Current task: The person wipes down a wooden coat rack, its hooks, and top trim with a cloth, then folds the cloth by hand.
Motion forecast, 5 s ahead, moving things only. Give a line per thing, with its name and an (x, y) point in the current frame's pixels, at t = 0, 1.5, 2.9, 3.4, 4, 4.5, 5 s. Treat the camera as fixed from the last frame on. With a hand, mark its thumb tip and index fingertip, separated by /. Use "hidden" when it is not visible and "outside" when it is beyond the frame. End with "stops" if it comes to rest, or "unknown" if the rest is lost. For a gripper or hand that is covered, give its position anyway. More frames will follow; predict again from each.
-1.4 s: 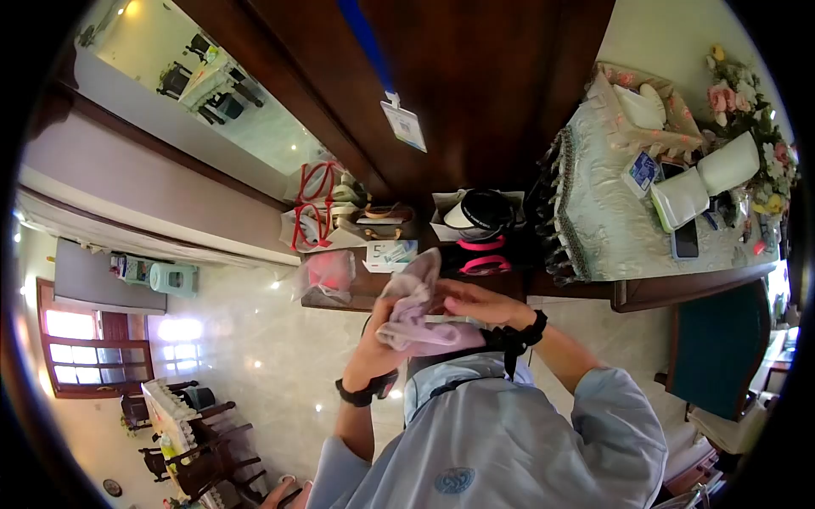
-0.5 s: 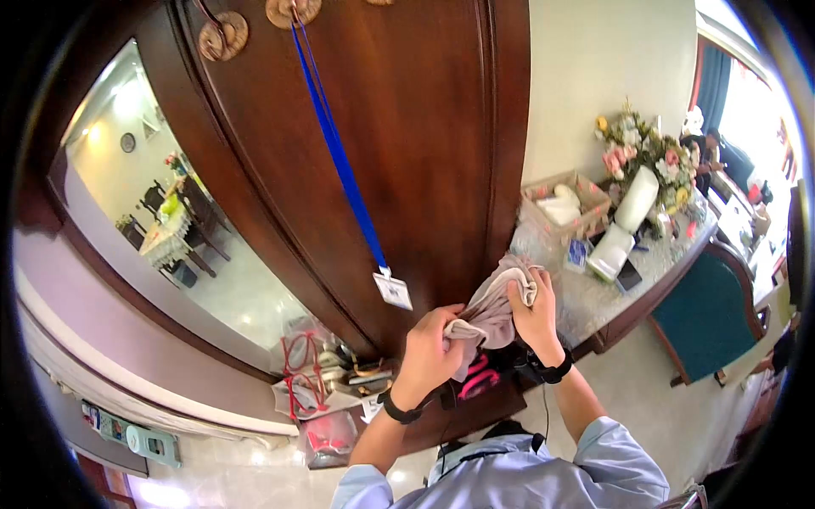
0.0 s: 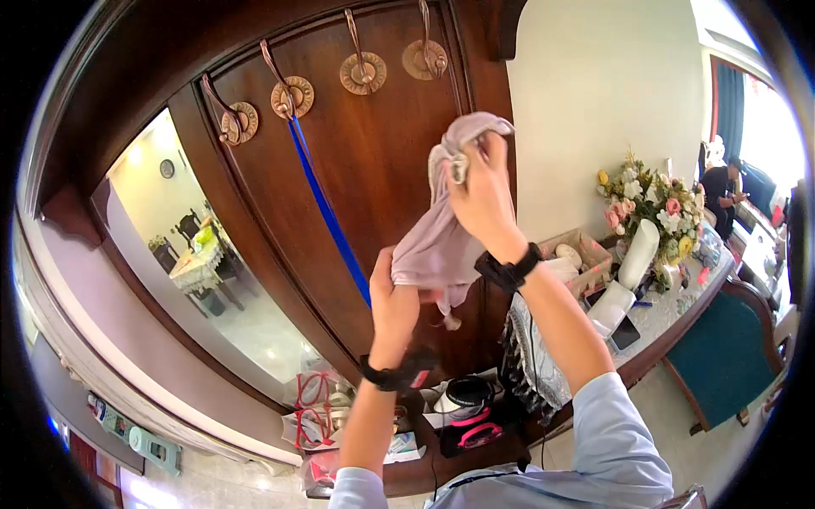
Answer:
pale pink cloth: (439, 229) (425, 234) (441, 169) (453, 215) (452, 187) (460, 230) (469, 302)
left hand: (413, 257)/(414, 250) (437, 281)/(409, 262) (436, 218)/(406, 175) (443, 253)/(425, 211) (430, 221)/(409, 179) (443, 262)/(425, 224) (445, 325)/(441, 298)
right hand: (454, 170)/(457, 136) (429, 260)/(414, 233) (451, 146)/(457, 122) (463, 215)/(473, 195) (462, 164)/(473, 143) (474, 216)/(501, 197) (481, 289)/(504, 268)

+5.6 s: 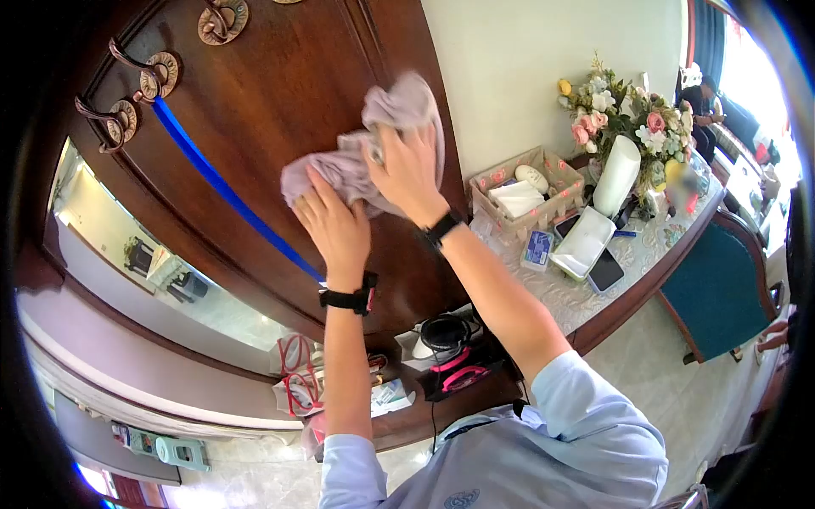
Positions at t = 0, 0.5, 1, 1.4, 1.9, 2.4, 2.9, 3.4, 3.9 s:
pale pink cloth: (360, 163) (362, 217) (330, 217) (235, 135) (323, 198) (382, 235) (330, 153) (400, 251) (425, 306)
left hand: (353, 199)/(308, 168) (362, 252)/(323, 226) (335, 243)/(290, 229) (251, 173)/(201, 160) (328, 220)/(288, 189) (386, 271)/(366, 243) (329, 178)/(297, 142) (397, 272)/(376, 246) (414, 324)/(418, 303)
right hand: (366, 148)/(376, 118) (364, 229)/(362, 211) (339, 218)/(324, 187) (245, 127)/(228, 101) (333, 203)/(322, 175) (384, 238)/(378, 222) (341, 128)/(341, 94) (403, 255)/(401, 231) (431, 308)/(434, 293)

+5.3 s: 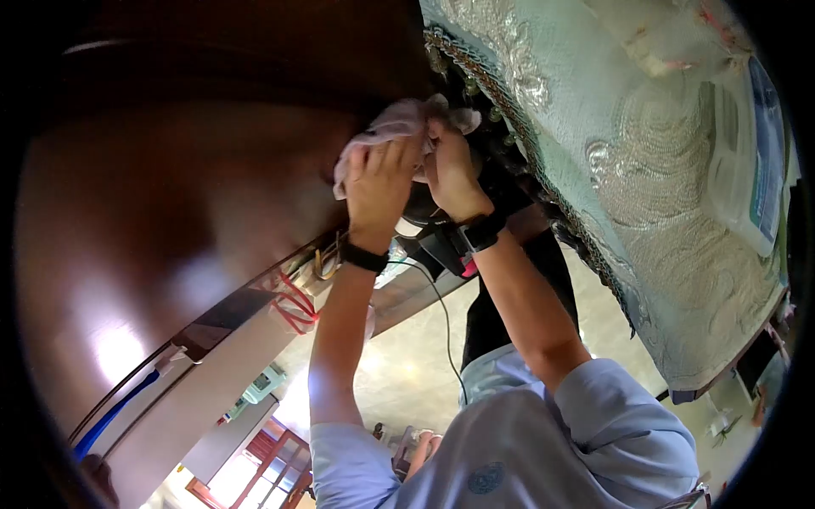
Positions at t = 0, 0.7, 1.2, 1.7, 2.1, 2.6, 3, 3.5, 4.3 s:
pale pink cloth: (399, 127) (323, 136) (335, 185) (224, 103) (159, 99) hidden hidden hidden hidden
left hand: (402, 162)/(414, 129) (326, 223)/(285, 205) (338, 213)/(299, 181) (328, 198)/(257, 172) (295, 196)/(197, 174) unknown
right hand: (428, 117)/(410, 112) (237, 231)/(256, 172) (361, 183)/(356, 147) (126, 268)/(108, 211) (114, 285)/(65, 218) unknown

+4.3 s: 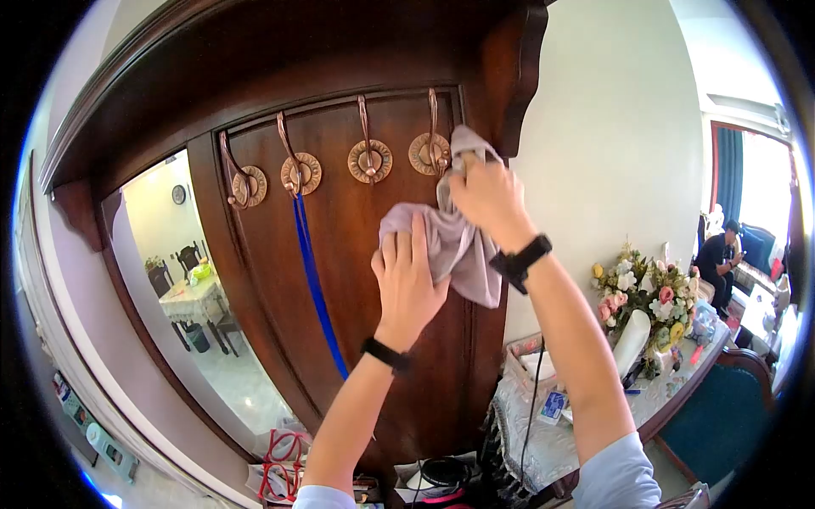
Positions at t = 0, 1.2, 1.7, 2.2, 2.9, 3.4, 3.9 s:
pale pink cloth: (448, 232) (450, 301) (444, 390) (430, 432) (436, 434) (438, 439) (394, 442)
left hand: (440, 272)/(416, 217) (447, 343)/(440, 299) (428, 410)/(428, 378) (413, 446)/(420, 418) (426, 444)/(430, 417) (429, 441)/(439, 424) (373, 454)/(369, 430)
right hand: (458, 174)/(463, 167) (458, 290)/(465, 282) (451, 394)/(457, 384) (443, 434)/(449, 429) (459, 429)/(452, 434) (460, 437)/(452, 446) (416, 434)/(421, 440)

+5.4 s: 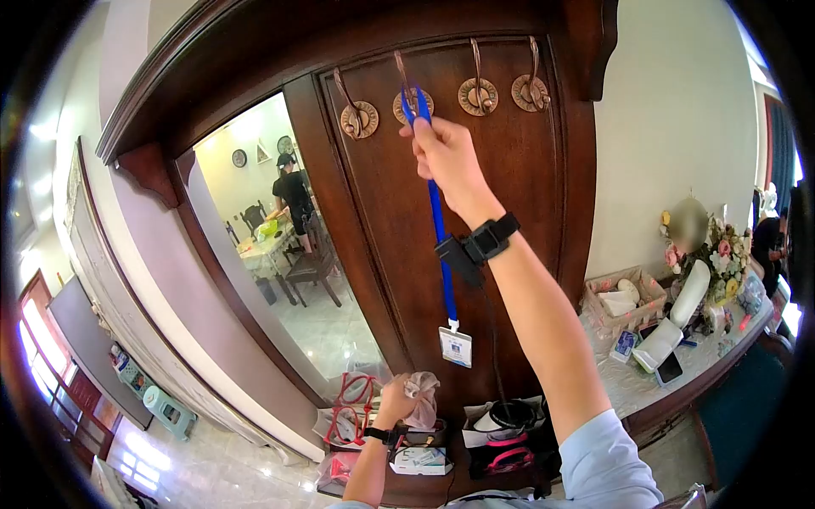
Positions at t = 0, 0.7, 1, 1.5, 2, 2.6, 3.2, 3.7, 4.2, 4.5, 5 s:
pale pink cloth: (422, 397) (444, 391) (443, 385) (425, 317) (433, 301) (427, 238) (415, 176) (432, 325) (419, 301) (422, 302) (422, 237)
blue lanyard with ID badge: (439, 227) (564, 211) (557, 227) (545, 212) stops
left hand: (428, 393)/(416, 383) (446, 387)/(435, 377) (440, 381)/(432, 372) (418, 313)/(405, 302) (408, 281)/(400, 273) (368, 232)/(365, 228) (418, 206)/(395, 169) (412, 344)/(407, 318) (371, 286)/(357, 292) (373, 279)/(372, 297) (379, 257)/(372, 259)
right hand: (416, 121)/(403, 138) (556, 122)/(549, 135) (545, 139)/(539, 153) (507, 240)/(517, 207) (456, 281)/(459, 269) (486, 208)/(491, 193) (432, 196)/(427, 163) (458, 320)/(445, 307) (464, 283)/(475, 273) (461, 281)/(467, 293) (436, 238)/(437, 217)

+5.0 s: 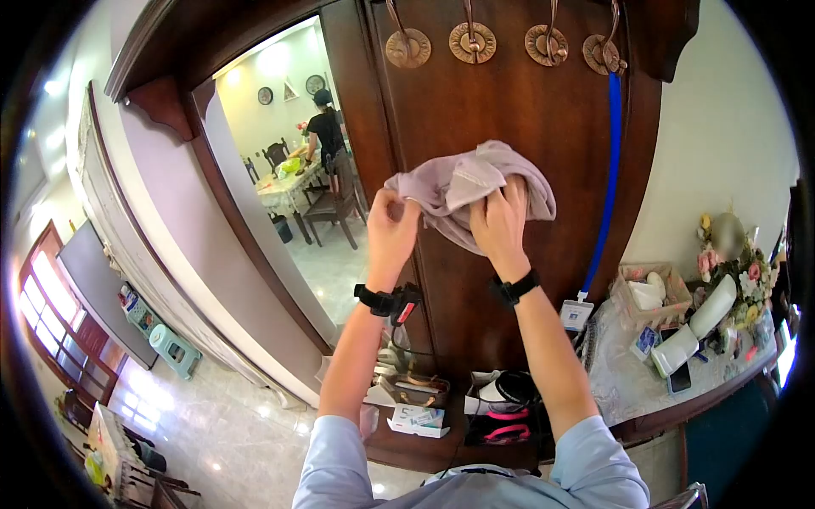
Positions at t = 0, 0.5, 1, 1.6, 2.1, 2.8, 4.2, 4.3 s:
pale pink cloth: (463, 188) (397, 111) (413, 215) (435, 214) (381, 133) (411, 178) (412, 212) (415, 226)
left hand: (412, 205)/(404, 205) (383, 162)/(360, 138) (396, 244)/(386, 215) (411, 156)/(394, 116) (368, 42)/(355, 4) (377, 103)/(372, 66) (387, 141)/(382, 107) (392, 159)/(388, 128)
right hand: (481, 191)/(484, 168) (396, 135)/(395, 115) (414, 248)/(413, 233) (501, 211)/(462, 208) (442, 309)/(431, 295) (458, 367)/(450, 360) (434, 371)/(434, 360) (438, 339)/(423, 348)

